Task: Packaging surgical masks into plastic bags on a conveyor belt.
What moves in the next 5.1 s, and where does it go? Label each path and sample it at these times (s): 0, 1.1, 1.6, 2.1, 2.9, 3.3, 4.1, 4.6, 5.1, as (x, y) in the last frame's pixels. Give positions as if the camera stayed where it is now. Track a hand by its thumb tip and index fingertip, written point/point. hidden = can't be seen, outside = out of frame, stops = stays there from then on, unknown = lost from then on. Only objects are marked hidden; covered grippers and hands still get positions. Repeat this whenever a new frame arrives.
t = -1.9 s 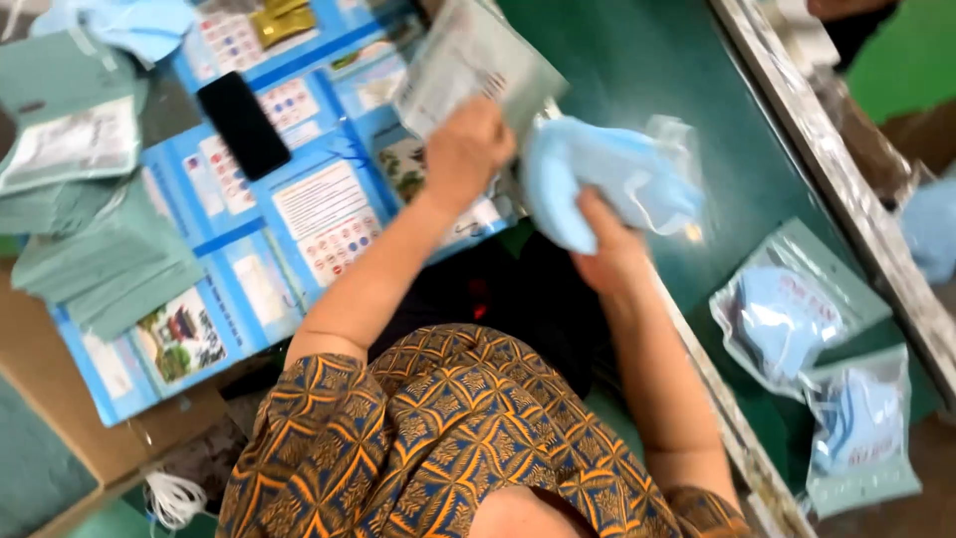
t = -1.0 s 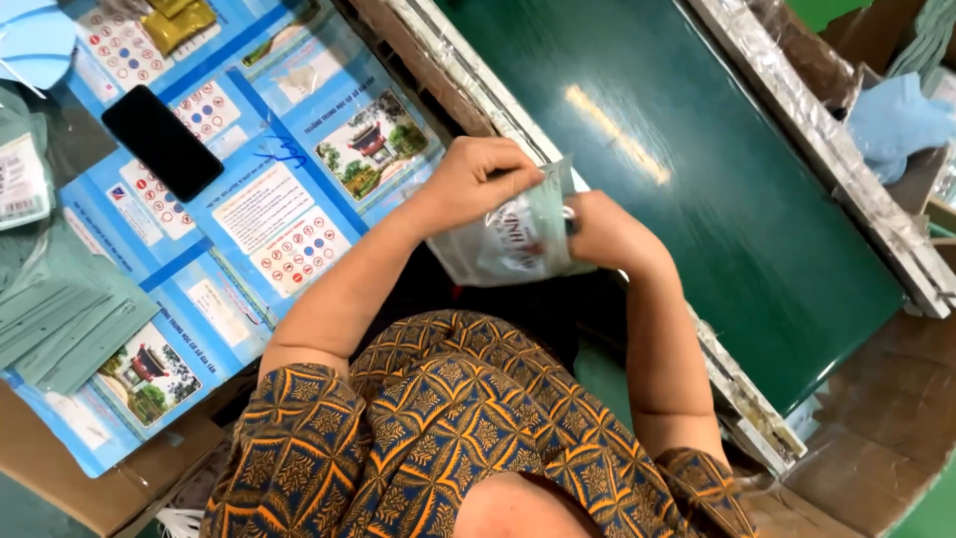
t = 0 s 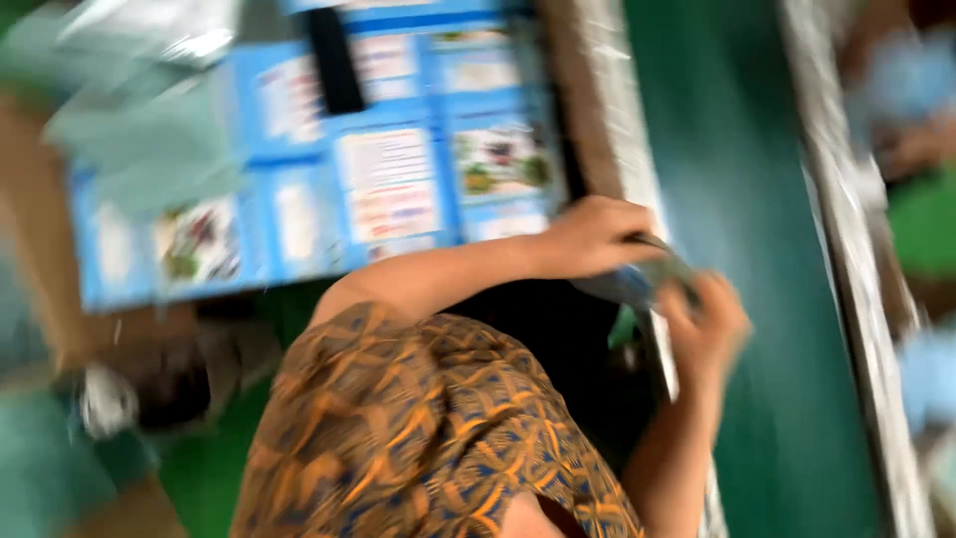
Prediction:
stack of green printed plastic bags: (149, 33) (149, 33) (366, 156) (558, 266) (534, 275) (522, 284) (526, 256) (526, 232) (470, 109)

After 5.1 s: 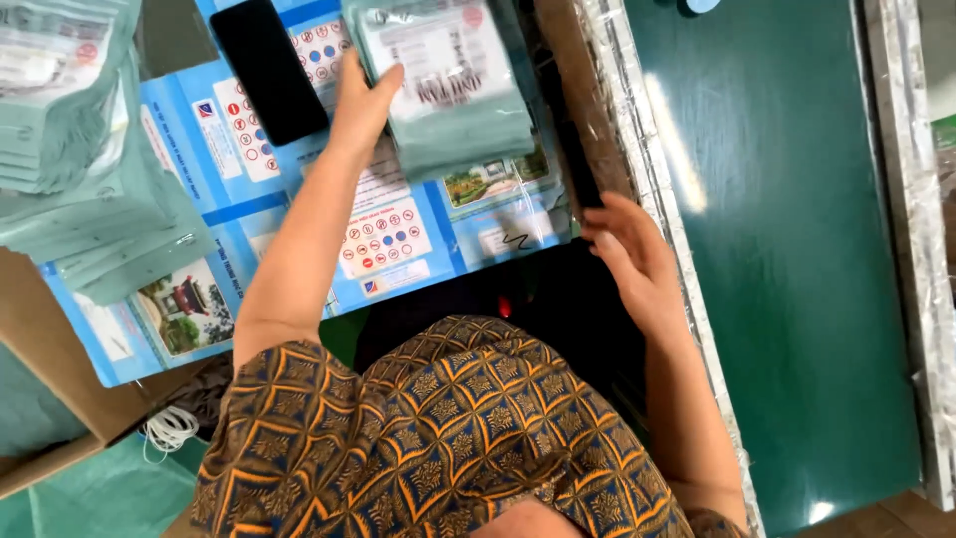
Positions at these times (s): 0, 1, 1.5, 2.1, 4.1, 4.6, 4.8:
stack of green printed plastic bags: (441, 75) (482, 91) stops
stack of blue masks: (699, 4) (775, 186) (811, 272) (770, 279) (837, 277) (790, 301) (820, 320)
right hand: (603, 238)/(606, 196) (760, 306)/(795, 284) (784, 302)/(830, 272) (762, 302)/(784, 291) (819, 311)/(841, 290) (749, 354)/(833, 303) (748, 332)/(820, 312)

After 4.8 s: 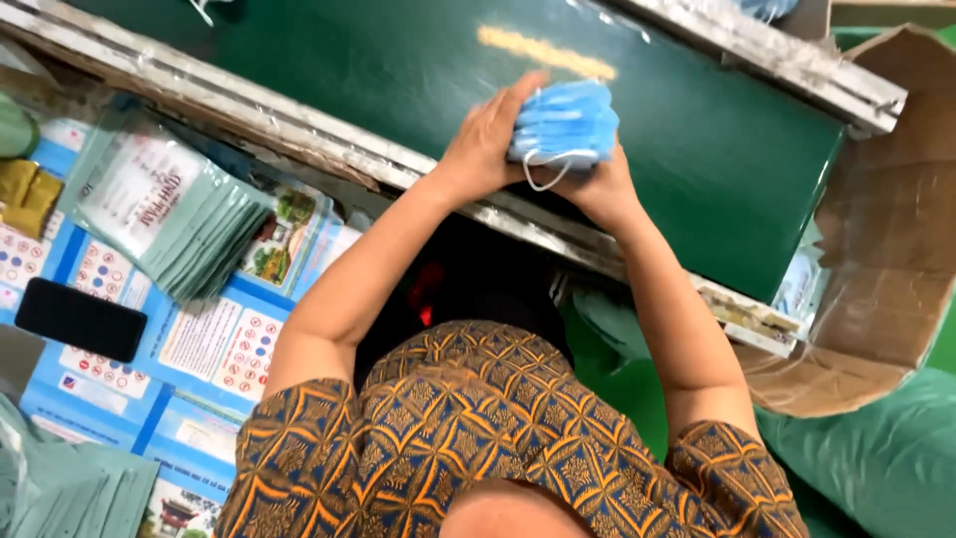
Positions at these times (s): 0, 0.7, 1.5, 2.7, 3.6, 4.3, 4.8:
stack of blue masks: (565, 124) (489, 177) (456, 164) (445, 252) hidden hidden hidden
printed plastic mask bag: hidden (106, 156) (320, 153) (447, 232) (771, 222) hidden hidden
left hand: (535, 166)/(538, 77) (154, 209)/(152, 200) (384, 199)/(371, 196) (421, 234)/(415, 220) (428, 131)/(429, 120) (440, 110)/(432, 109) (445, 120)/(440, 118)
right hand: (533, 180)/(560, 117) (478, 204)/(468, 151) (429, 189)/(424, 151) (466, 221)/(464, 210) (739, 201)/(756, 181) (460, 133)/(458, 127) (462, 145)/(460, 138)

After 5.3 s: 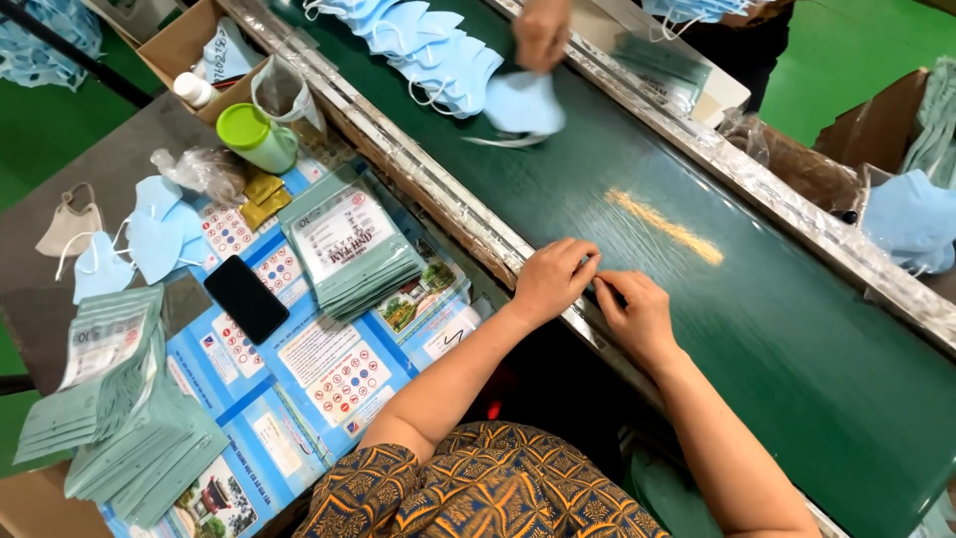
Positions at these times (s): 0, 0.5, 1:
left hand: (596, 259)/(593, 255) (619, 271)/(617, 263) unknown
right hand: (596, 282)/(599, 275) (689, 341)/(712, 330) (754, 489)/(801, 503)

